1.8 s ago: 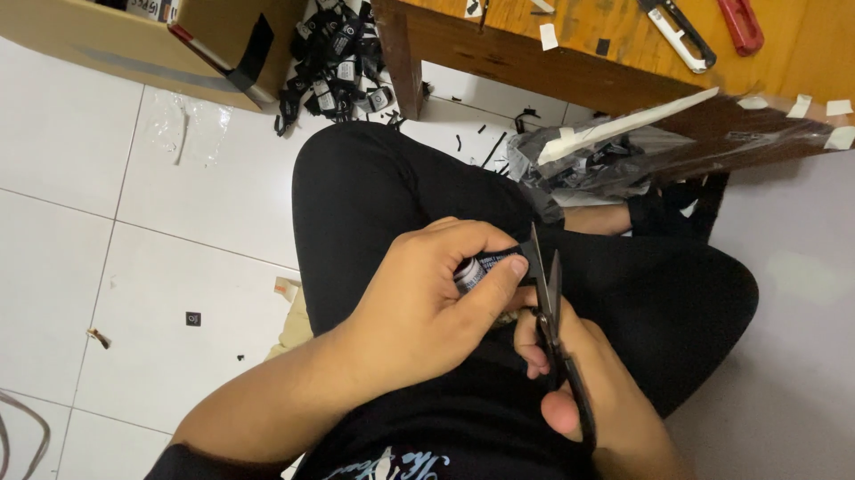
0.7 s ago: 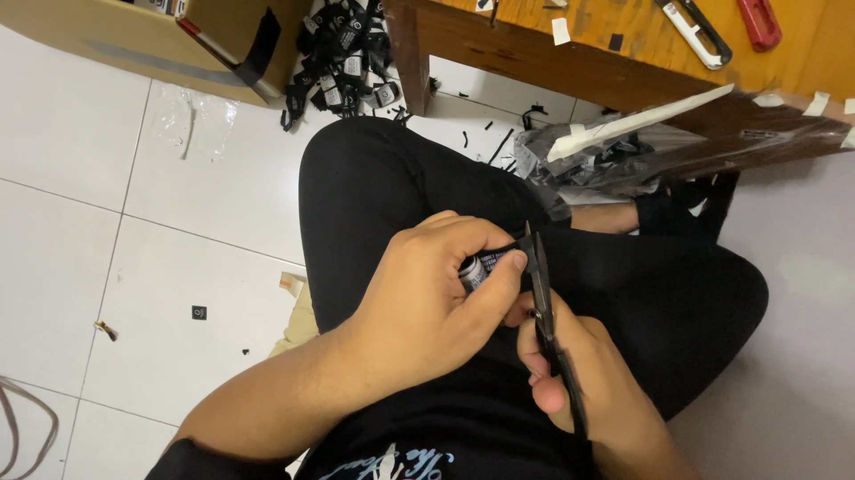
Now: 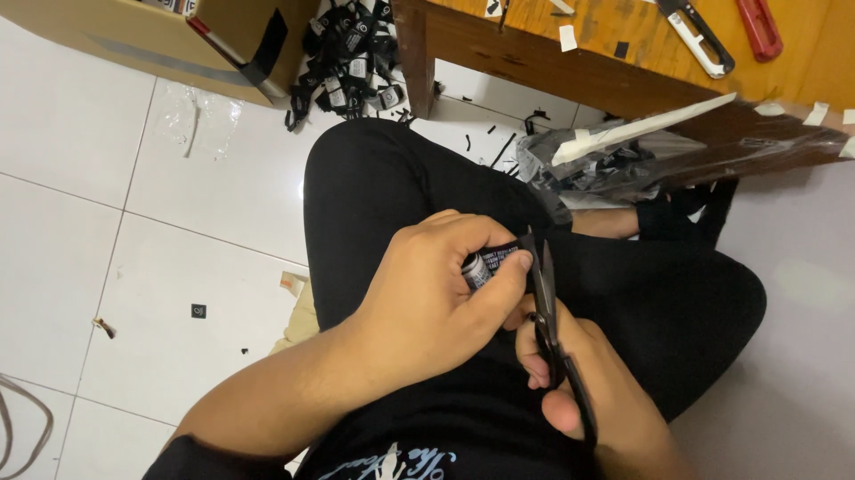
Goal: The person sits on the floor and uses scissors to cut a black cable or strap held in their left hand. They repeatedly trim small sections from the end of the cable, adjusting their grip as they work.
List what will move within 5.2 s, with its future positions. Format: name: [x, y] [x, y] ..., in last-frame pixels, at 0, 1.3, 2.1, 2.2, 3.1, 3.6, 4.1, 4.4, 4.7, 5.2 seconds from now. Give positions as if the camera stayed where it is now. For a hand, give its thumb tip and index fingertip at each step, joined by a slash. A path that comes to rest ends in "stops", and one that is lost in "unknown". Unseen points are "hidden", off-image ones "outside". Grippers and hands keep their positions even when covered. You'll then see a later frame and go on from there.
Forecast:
left hand: [516, 266]/[517, 269] [508, 262]/[504, 273] [505, 262]/[504, 273] [504, 260]/[506, 271] [513, 273]/[512, 288] [517, 273]/[512, 283] [513, 272]/[512, 283] [513, 272]/[509, 283] [510, 270]/[509, 281] [510, 268]/[504, 286]
right hand: [568, 409]/[500, 310] [547, 387]/[504, 320] [534, 381]/[501, 315] [532, 373]/[501, 312] [562, 412]/[497, 299] [551, 404]/[508, 279] [542, 390]/[503, 293] [562, 417]/[494, 291] [555, 407]/[496, 298] [542, 396]/[498, 293]

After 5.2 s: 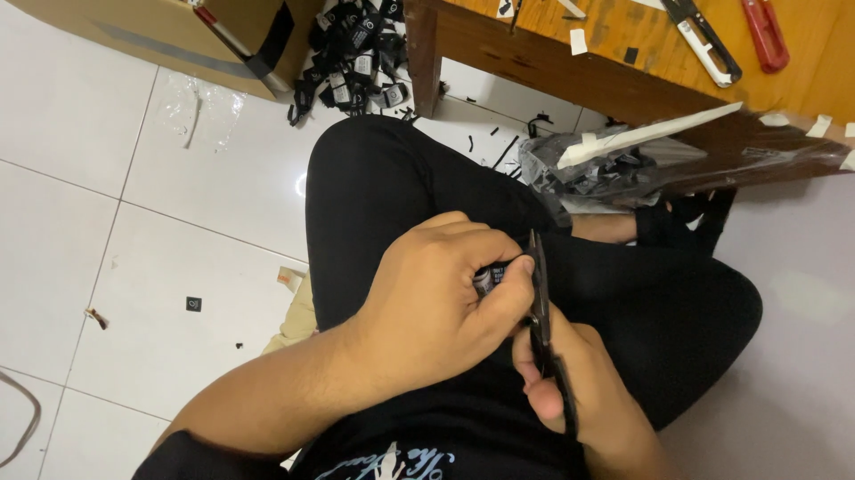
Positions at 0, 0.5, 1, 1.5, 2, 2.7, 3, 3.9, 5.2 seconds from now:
bundle of black printed fabric labels: [496, 275] [497, 267] [496, 259] [494, 256] [493, 255] [493, 256] [493, 256] [493, 257] [499, 265]
left hand: [522, 270]/[515, 288] [521, 268]/[521, 271] [521, 257]/[522, 253] [520, 257]/[520, 256] [520, 253]/[519, 256] [519, 255]/[519, 255] [518, 254]/[517, 258] [516, 258]/[517, 258] [522, 268]/[518, 271]
right hand: [550, 399]/[502, 295] [569, 412]/[497, 290] [568, 411]/[502, 311] [561, 404]/[506, 325] [554, 400]/[507, 333] [566, 411]/[501, 317] [560, 400]/[503, 322] [577, 413]/[503, 320] [575, 417]/[502, 296]

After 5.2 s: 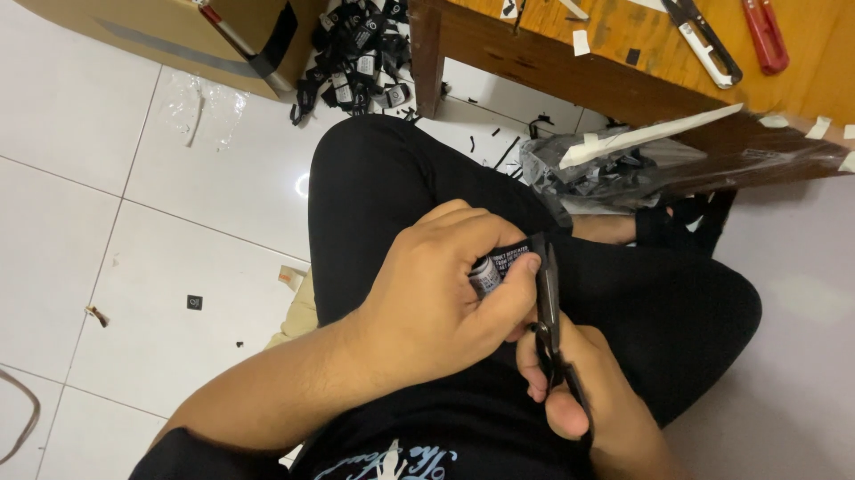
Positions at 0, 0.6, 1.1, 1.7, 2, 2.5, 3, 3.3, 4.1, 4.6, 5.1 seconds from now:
black-handled scissors: [548, 331] [546, 331] [545, 330] [552, 330] [551, 330] [550, 329] [550, 329] [553, 328] [715, 306] [724, 332] [720, 327]
bundle of black printed fabric labels: [502, 264] [502, 264] [500, 263] [502, 266] [505, 269] [506, 271] [508, 272] [510, 273] [572, 294] [571, 291] [558, 293]
left hand: [526, 268]/[522, 271] [525, 265]/[517, 272] [523, 267]/[520, 270] [525, 268]/[521, 271] [527, 273]/[524, 276] [526, 277]/[523, 280] [529, 278]/[526, 281] [534, 279]/[530, 281] [550, 343]/[578, 347] [549, 341]/[576, 340] [537, 327]/[557, 288]
right hand: [579, 418]/[504, 296] [578, 414]/[503, 299] [567, 408]/[505, 302] [581, 423]/[504, 300] [583, 425]/[508, 289] [574, 421]/[506, 294] [559, 403]/[505, 299] [554, 395]/[514, 291] [588, 318]/[650, 266] [589, 324]/[674, 272] [581, 323]/[670, 270]

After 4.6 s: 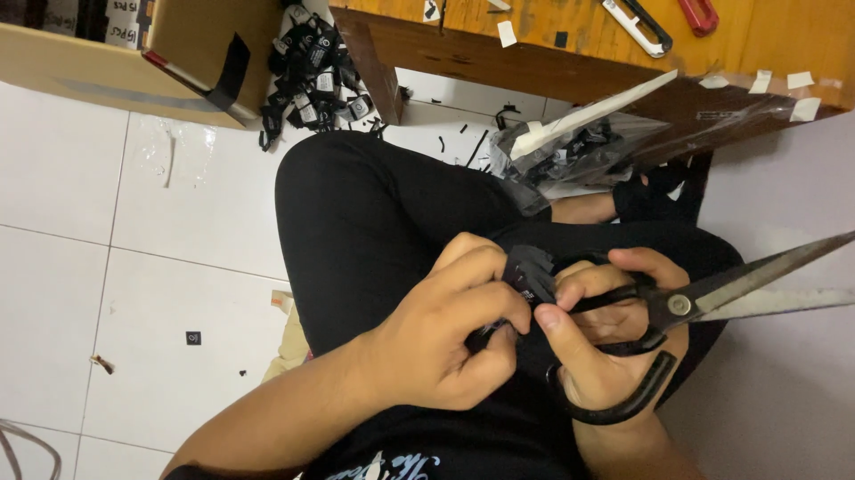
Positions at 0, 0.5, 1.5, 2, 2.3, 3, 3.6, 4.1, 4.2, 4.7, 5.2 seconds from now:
black-handled scissors: [677, 305] [674, 301] [687, 300] [675, 277] [663, 270] [661, 284] [660, 288] [611, 274] [599, 272] [535, 310] [525, 325]
bundle of black printed fabric labels: [524, 284] [512, 288] [530, 288] [521, 292] [516, 296] [513, 287] [510, 289] [502, 289] [498, 288] [472, 268] [465, 278]
left hand: [503, 336]/[524, 332] [491, 324]/[498, 285] [500, 326]/[520, 330] [522, 315]/[513, 297] [520, 314]/[531, 292] [514, 320]/[515, 284] [509, 311]/[523, 283] [517, 302]/[522, 283] [514, 297]/[520, 278] [495, 275]/[501, 286] [486, 282]/[492, 293]
right hand: [553, 313]/[622, 253] [546, 313]/[619, 251] [555, 304]/[636, 243] [561, 298]/[621, 232] [555, 294]/[613, 229] [552, 304]/[609, 238] [546, 316]/[612, 243] [523, 321]/[561, 234] [517, 319]/[546, 237] [550, 398]/[490, 272] [545, 430]/[476, 296]

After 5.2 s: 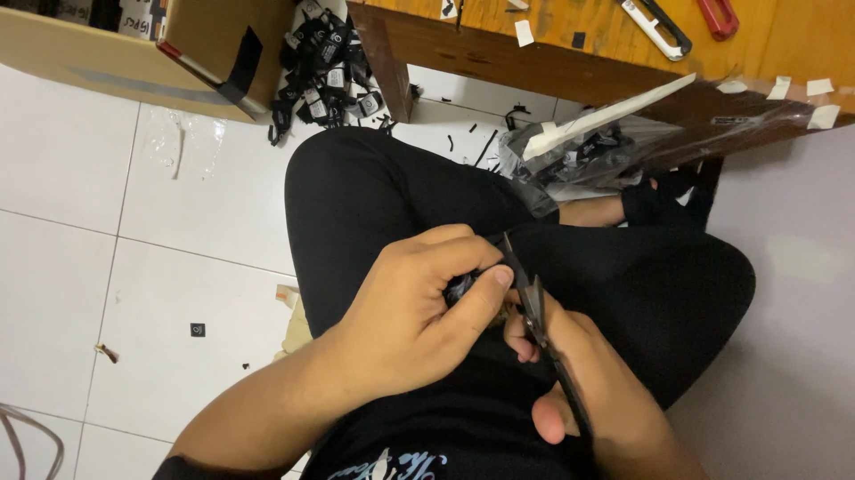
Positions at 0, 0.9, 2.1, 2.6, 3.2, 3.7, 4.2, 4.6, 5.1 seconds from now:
black-handled scissors: [537, 324] [526, 319] stops
bundle of black printed fabric labels: [478, 275] [466, 273] [461, 275] [459, 273] [457, 272] [455, 272] stops
left hand: [500, 278]/[506, 290] [489, 268]/[487, 275] [487, 271]/[486, 274] [486, 268]/[484, 271] [483, 268]/[483, 272] [480, 266]/[483, 266] stops
right hand: [558, 431]/[485, 293] [559, 416]/[480, 294] [547, 404]/[482, 283] [544, 395]/[485, 287] [540, 389]/[482, 287] [538, 393]/[480, 296] [537, 390]/[485, 317] [535, 391]/[485, 311] [523, 386]/[490, 305]

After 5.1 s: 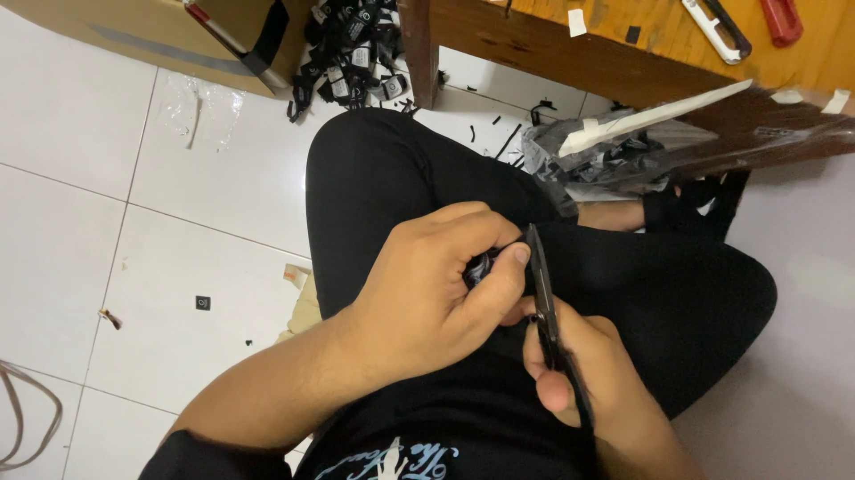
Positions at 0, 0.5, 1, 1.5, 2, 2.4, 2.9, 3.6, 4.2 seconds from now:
right hand: [551, 387]/[511, 302] [595, 423]/[507, 315] [584, 422]/[506, 309] [593, 424]/[499, 304] [586, 417]/[501, 310] [578, 406]/[507, 322] [565, 404]/[509, 328] [601, 426]/[502, 313] [588, 421]/[505, 318]

